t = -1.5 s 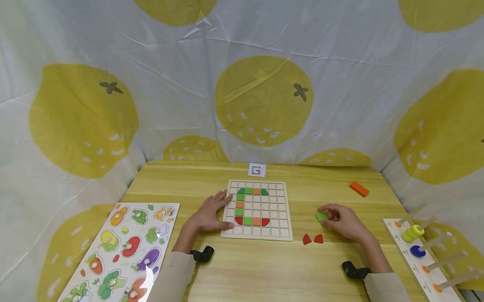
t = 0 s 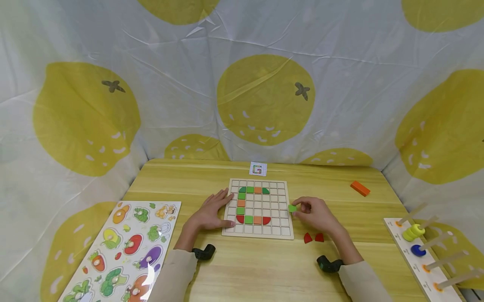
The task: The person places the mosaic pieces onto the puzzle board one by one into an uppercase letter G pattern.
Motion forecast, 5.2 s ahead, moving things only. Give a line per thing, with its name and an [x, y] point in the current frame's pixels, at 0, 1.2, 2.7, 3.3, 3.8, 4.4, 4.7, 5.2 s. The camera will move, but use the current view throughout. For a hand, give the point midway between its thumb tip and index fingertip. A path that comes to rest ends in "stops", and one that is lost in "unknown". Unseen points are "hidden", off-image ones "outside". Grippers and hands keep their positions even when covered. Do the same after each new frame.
light green square mosaic tile: [293, 208] [267, 211] stops
red quarter-circle mosaic tile: [319, 237] [319, 237] [319, 237] [319, 237] [317, 225] [312, 224] [307, 221] [302, 211]
right hand: [288, 211] [263, 214] [292, 214] [309, 227] [312, 220] [308, 222] [304, 224] [299, 215]

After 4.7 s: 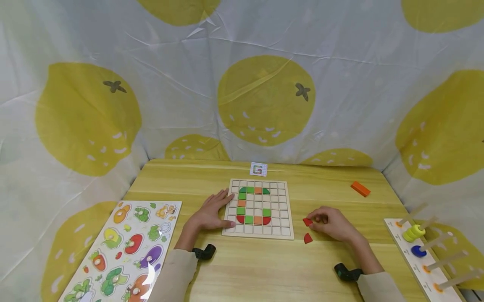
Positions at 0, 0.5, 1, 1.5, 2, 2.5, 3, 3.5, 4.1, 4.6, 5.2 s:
red quarter-circle mosaic tile: [307, 221] [302, 212] [287, 204] [273, 205] [267, 203] stops
red quarter-circle mosaic tile: [308, 238] [308, 238] [308, 238] [308, 238] [308, 238] [308, 238] [308, 238] [308, 238] [308, 238] [306, 234] [296, 210]
right hand: [304, 225] [299, 216] [283, 207] [269, 207] [262, 206] [261, 206] [272, 205] [290, 218] [302, 236] [302, 235] [294, 214]

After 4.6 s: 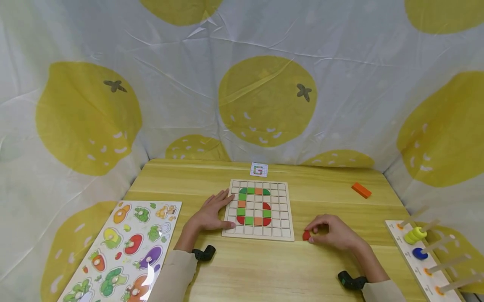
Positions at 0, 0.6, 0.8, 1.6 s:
red quarter-circle mosaic tile: [306, 236] [297, 211] [292, 205] [262, 205]
right hand: [303, 237] [294, 215] [288, 208] [258, 207]

